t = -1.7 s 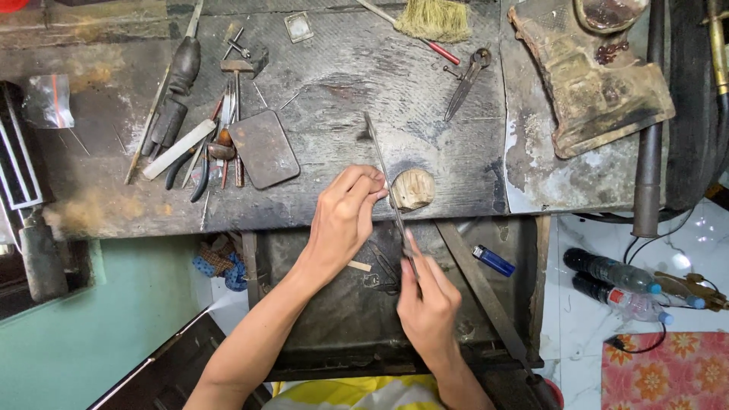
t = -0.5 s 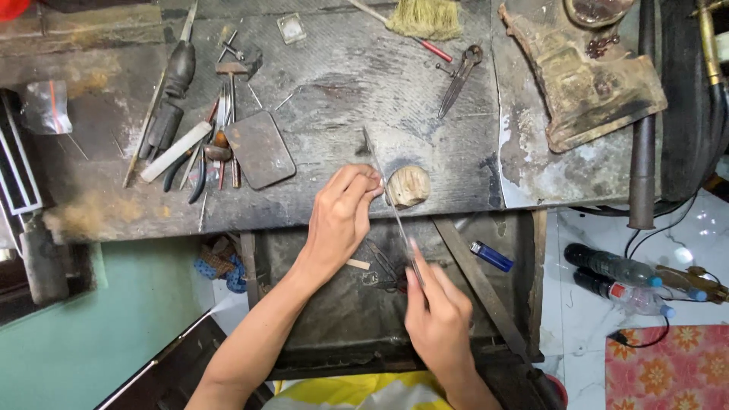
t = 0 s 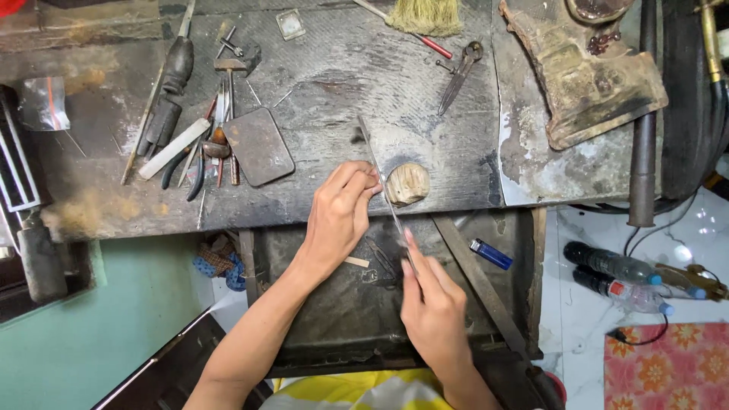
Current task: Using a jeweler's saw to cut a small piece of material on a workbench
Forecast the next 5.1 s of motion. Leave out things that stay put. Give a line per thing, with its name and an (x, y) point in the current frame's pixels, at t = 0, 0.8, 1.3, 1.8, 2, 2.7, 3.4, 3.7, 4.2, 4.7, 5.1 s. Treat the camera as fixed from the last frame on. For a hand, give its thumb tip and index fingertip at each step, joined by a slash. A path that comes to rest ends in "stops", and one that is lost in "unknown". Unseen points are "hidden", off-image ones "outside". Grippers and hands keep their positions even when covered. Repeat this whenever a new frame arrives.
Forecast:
jeweler's saw: (390, 202) (393, 202) (396, 195) (391, 193) (388, 192) (395, 210) (396, 210) (403, 198) (391, 195) (392, 195) (385, 178)
left hand: (371, 181)/(372, 188) (374, 181)/(375, 188) (375, 180)/(374, 188) (375, 183)/(375, 184) (374, 181)/(375, 184) (372, 181)/(372, 188) (371, 181)/(370, 188) (374, 182)/(379, 174) (374, 182)/(375, 185) stops
right hand: (405, 266)/(406, 236) (407, 265)/(410, 236) (412, 263)/(416, 243) (406, 256)/(408, 230) (404, 253)/(405, 228) (410, 276)/(413, 249) (413, 279)/(413, 262) (415, 266)/(417, 251) (406, 256)/(407, 232) (406, 255)/(406, 235) (400, 242)/(400, 221)

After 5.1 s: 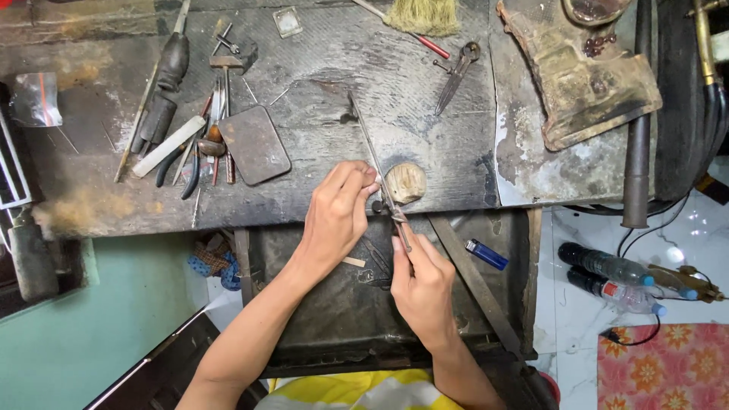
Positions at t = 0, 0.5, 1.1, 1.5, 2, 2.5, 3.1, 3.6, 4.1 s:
jeweler's saw: (382, 178) (390, 206) (401, 212) (396, 208) (392, 201) (387, 187) (397, 202) (396, 207) (391, 187)
right hand: (397, 243)/(397, 221) (407, 273)/(407, 243) (413, 275)/(409, 257) (412, 274)/(407, 257) (403, 260)/(406, 236) (401, 250)/(399, 235) (410, 268)/(405, 247) (414, 276)/(412, 255) (405, 249)/(400, 228)

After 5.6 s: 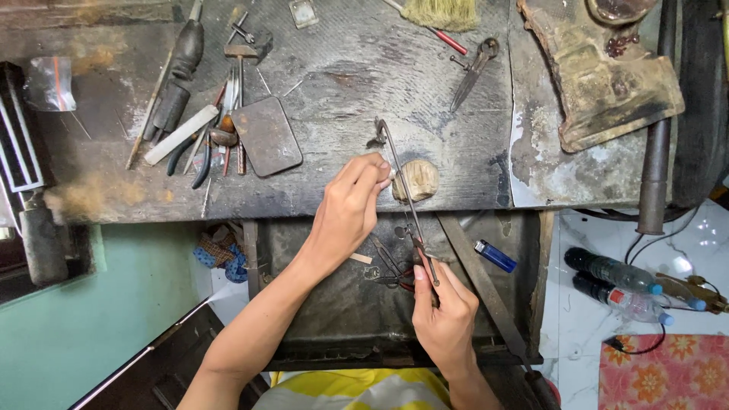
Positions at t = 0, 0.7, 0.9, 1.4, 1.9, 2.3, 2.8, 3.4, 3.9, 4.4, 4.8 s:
jeweler's saw: (409, 204) (405, 193) (401, 176) (406, 198) (409, 189) (404, 177) (411, 209) (407, 200) (439, 205) (493, 180) (506, 182)
right hand: (420, 272)/(418, 253) (412, 261)/(411, 239) (409, 243)/(408, 224) (415, 266)/(413, 250) (415, 255)/(413, 231) (411, 244)/(410, 223) (419, 272)/(417, 251) (412, 262)/(412, 243) (432, 267)/(437, 242) (440, 243)/(456, 224) (444, 240)/(461, 225)

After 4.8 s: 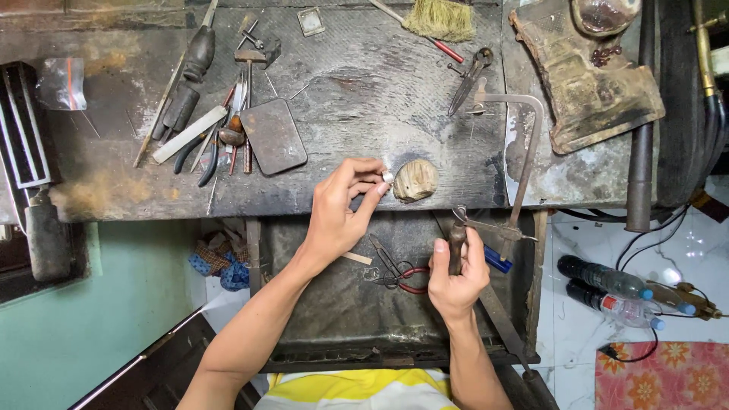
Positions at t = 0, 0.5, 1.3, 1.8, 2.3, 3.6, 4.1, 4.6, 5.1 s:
jeweler's saw: (501, 182) (508, 184) (511, 186) (485, 187) (453, 192) (437, 193) (443, 198) (413, 201) (401, 195)
small silver ring: (387, 177) (384, 179) (363, 174) (363, 174) (363, 174) (363, 174) (395, 176) stops
flat white bar: (189, 134) (189, 134) (189, 134) (190, 132) (287, 180) (199, 143) stops
left hand: (381, 185)/(380, 168) (379, 187)/(373, 159) (243, 154)/(234, 142) (184, 143)/(173, 132) (284, 200)/(285, 179) (354, 188)/(357, 165) (396, 180)/(393, 174) (387, 181)/(387, 173) (388, 177)/(384, 178)
right hand: (442, 239)/(458, 224) (446, 241)/(464, 225) (448, 245)/(466, 229) (428, 253)/(445, 239) (423, 255)/(433, 242) (421, 261)/(437, 232) (428, 277)/(452, 245) (422, 263)/(420, 248) (415, 258)/(418, 237)

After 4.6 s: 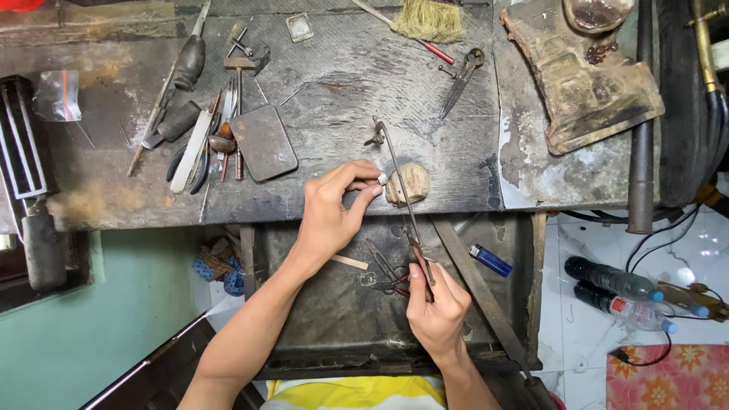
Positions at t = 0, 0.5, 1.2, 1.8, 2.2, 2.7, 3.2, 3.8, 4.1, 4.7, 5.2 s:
jeweler's saw: (406, 205) (393, 199) (388, 190) (395, 207) (394, 198) (385, 183) (399, 210) (390, 193) (385, 181) (401, 204) (394, 190)
right hand: (416, 267)/(414, 252) (408, 262)/(411, 241) (403, 249)/(404, 228) (413, 272)/(414, 244) (406, 261)/(408, 237) (400, 247)/(402, 220) (415, 281)/(417, 258) (403, 255)/(405, 226) (400, 244)/(403, 216) (418, 275)/(416, 260) (407, 254)/(412, 232)

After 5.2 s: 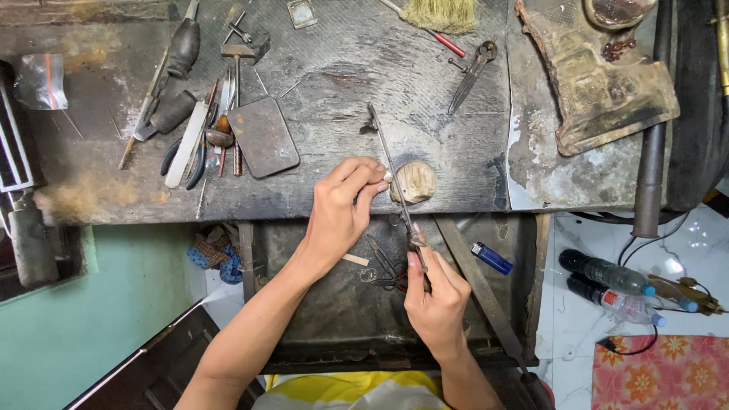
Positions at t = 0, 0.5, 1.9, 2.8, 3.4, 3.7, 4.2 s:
jeweler's saw: (399, 191) (394, 191) (391, 181) (400, 211) (403, 213) (398, 202) (397, 195)
right hand: (411, 257)/(417, 234) (409, 255)/(410, 230) (408, 251)/(412, 223) (419, 278)/(420, 243) (420, 283)/(422, 250) (414, 269)/(417, 235) (415, 262)/(416, 235)

